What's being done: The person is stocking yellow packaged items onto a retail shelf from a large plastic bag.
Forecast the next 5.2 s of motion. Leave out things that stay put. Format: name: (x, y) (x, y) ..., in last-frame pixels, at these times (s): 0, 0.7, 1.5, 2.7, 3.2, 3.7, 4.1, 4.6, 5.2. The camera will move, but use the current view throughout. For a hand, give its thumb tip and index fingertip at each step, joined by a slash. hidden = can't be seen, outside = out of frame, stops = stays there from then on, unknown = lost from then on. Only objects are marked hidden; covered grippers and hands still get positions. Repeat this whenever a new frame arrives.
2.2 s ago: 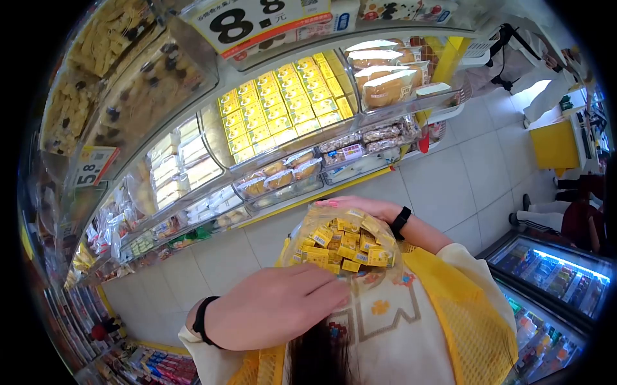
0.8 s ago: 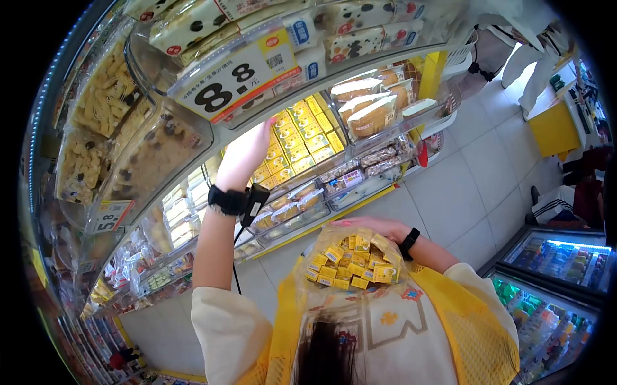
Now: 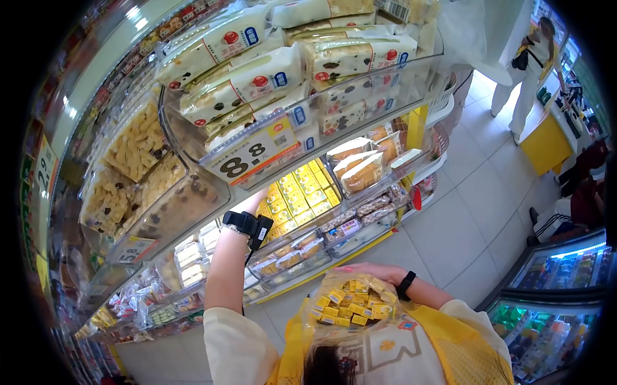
small yellow box: hidden hidden hidden (314, 275) (277, 181) hidden hidden hidden hidden
left hand: (264, 168)/(259, 157) (293, 218)/(290, 216) (336, 328)/(354, 311) (311, 292)/(313, 263) (280, 187)/(277, 175) (269, 156)/(273, 147) (272, 167)/(278, 151) (310, 244)/(308, 235) (338, 309)/(345, 301)

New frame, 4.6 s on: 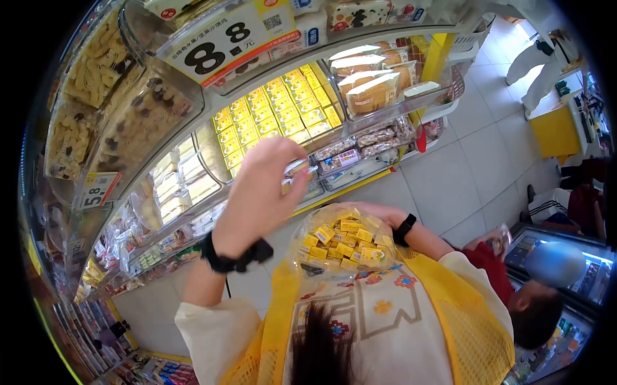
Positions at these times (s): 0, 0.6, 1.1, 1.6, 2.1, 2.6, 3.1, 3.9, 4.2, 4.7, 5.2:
left hand: (303, 169)/(301, 157) (332, 253)/(340, 244) (321, 248)/(337, 241) (324, 266)/(329, 247) (291, 111)/(281, 92) (274, 65)/(271, 58) (275, 75)/(283, 63) (318, 283)/(328, 270) (329, 254)/(343, 239) (338, 254)/(348, 247) (258, 151)/(290, 108)
right hand: (340, 206)/(328, 211) (332, 208)/(320, 213) (337, 206)/(326, 212) (335, 207)/(324, 211) (340, 203)/(328, 207) (360, 199)/(346, 200) (353, 199)/(340, 203) (335, 206)/(325, 213) (336, 205)/(324, 213) (339, 203)/(327, 208) (338, 200)/(326, 205)

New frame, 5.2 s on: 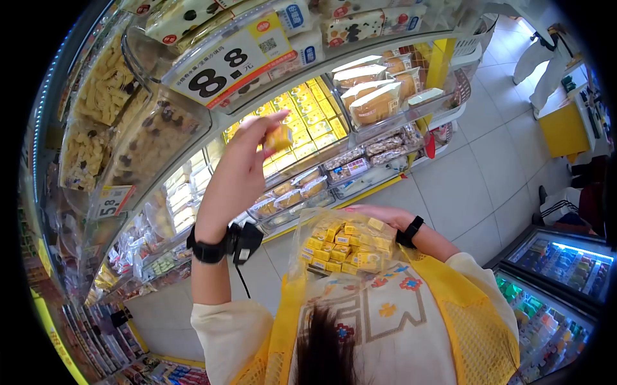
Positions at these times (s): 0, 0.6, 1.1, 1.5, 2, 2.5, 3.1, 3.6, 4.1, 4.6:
clear plastic bag of yellow boxes: (345, 244) (351, 245) (348, 249) (346, 252) (353, 255) (351, 255) (347, 253) (353, 249) (351, 251) (338, 234)
left hand: (265, 166)/(293, 125) (247, 94)/(249, 85) (256, 102)/(263, 76) (303, 190)/(301, 188) (315, 268)/(322, 256) (314, 264)/(315, 257) (285, 102)/(276, 88) (252, 83)/(252, 77) (258, 93)/(263, 72) (298, 314)/(319, 267)

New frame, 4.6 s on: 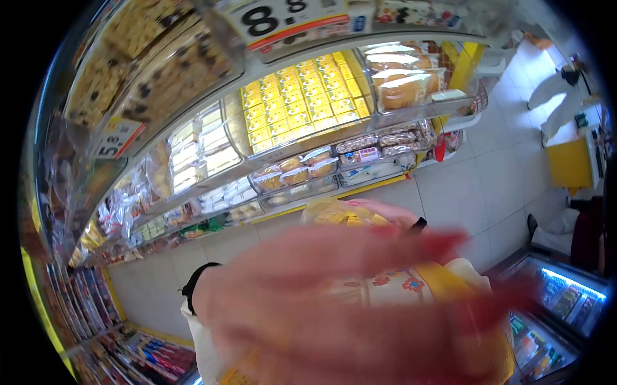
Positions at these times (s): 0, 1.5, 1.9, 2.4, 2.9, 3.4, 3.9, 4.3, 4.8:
clear plastic bag of yellow boxes: (342, 217) hidden (357, 234) (351, 231) (346, 229) (348, 230) (350, 226) (347, 231) (347, 234)
small yellow box: hidden hidden hidden (324, 210) (288, 84) hidden hidden hidden hidden
left hand: (318, 276)/(350, 222) (319, 246)/(320, 239) (311, 252)/(317, 243) (318, 224)/(331, 205) (298, 83)/(298, 76) unknown

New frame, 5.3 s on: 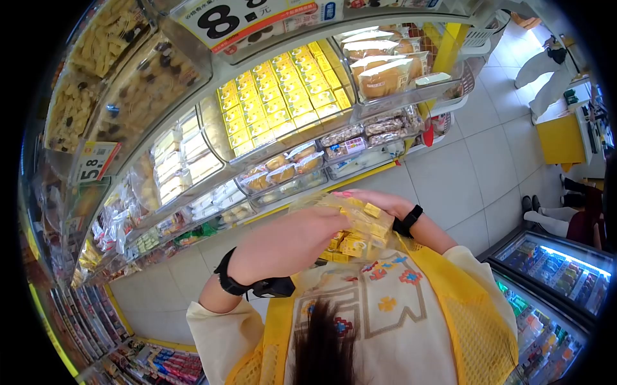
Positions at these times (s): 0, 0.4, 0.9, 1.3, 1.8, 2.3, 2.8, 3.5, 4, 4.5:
clear plastic bag of yellow boxes: (355, 229) (355, 230) (344, 228) (336, 226) (344, 222) (352, 217) (346, 220) (338, 229) (355, 231) (359, 232)
small yellow box: hidden hidden (309, 230) (263, 89) hidden hidden hidden hidden hidden hidden
left hand: (337, 237)/(346, 227) (347, 260)/(361, 233) (296, 243)/(341, 209) (276, 92)/(273, 76) (262, 42)/(256, 42) (279, 36)/(268, 32) (308, 42)/(292, 35) (320, 174)/(324, 171) (341, 246)/(345, 230) (359, 258)/(369, 224)
right hand: (344, 192)/(333, 196) (344, 193)/(332, 197) (345, 192)/(333, 197) (342, 192)/(331, 196) (355, 185)/(342, 188) (367, 181)/(353, 185) (360, 184)/(345, 188) (345, 192)/(333, 198) (344, 195)/(332, 201) (344, 197)/(333, 202)

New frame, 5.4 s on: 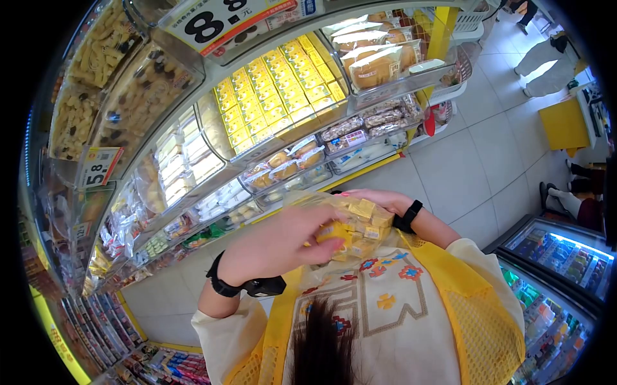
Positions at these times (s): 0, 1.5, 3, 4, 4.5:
clear plastic bag of yellow boxes: (353, 226) (347, 215) (351, 204) (343, 206) (353, 203)
left hand: (329, 242)/(337, 223) (264, 51)/(257, 53) (279, 48)/(272, 41) (256, 57)/(255, 44) (268, 42)/(268, 30)
right hand: (343, 194)/(332, 199) (358, 183)/(346, 187) (368, 173)/(354, 177) (356, 173)/(343, 178) (373, 172)/(359, 173)

